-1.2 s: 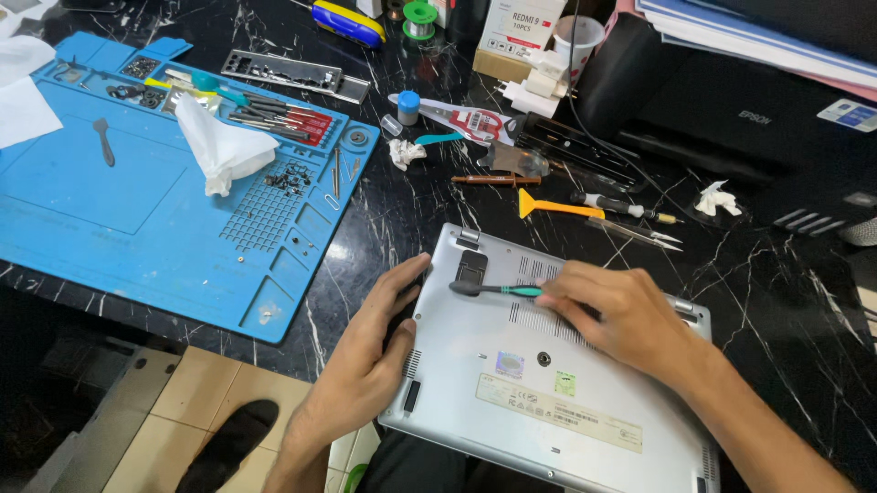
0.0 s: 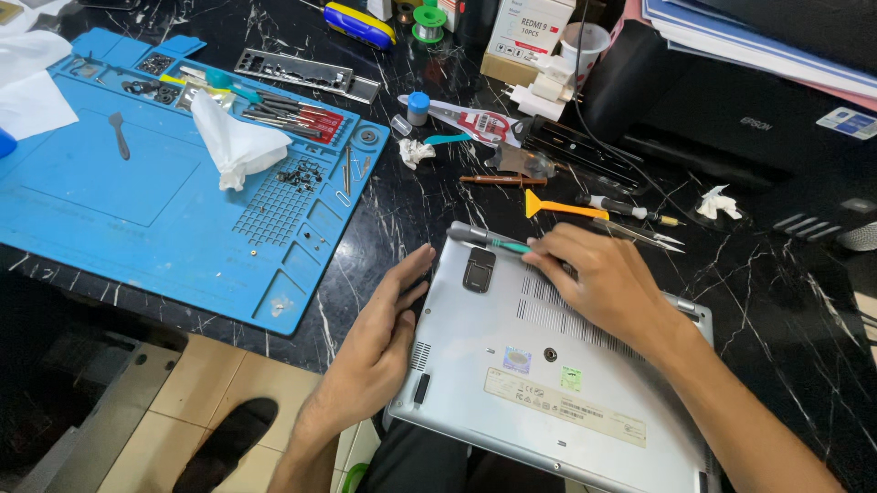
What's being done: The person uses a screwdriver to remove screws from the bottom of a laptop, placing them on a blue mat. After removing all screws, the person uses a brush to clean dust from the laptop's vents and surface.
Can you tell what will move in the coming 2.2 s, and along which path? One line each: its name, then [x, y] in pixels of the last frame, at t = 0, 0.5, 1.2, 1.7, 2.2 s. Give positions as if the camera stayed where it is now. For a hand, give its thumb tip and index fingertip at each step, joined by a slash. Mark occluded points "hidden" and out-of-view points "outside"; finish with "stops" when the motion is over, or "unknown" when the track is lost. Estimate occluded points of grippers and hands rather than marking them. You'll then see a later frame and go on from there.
green and black toothbrush: [518, 248] [490, 309] [517, 281] [509, 306] [489, 338]
left hand: [403, 318]/[429, 252] [390, 295]/[392, 234] [391, 300]/[397, 239] [398, 298]/[404, 238] [400, 299]/[407, 240]
right hand: [529, 262]/[530, 254] [513, 312]/[504, 311] [535, 296]/[533, 289] [532, 316]/[534, 312] [518, 348]/[515, 346]

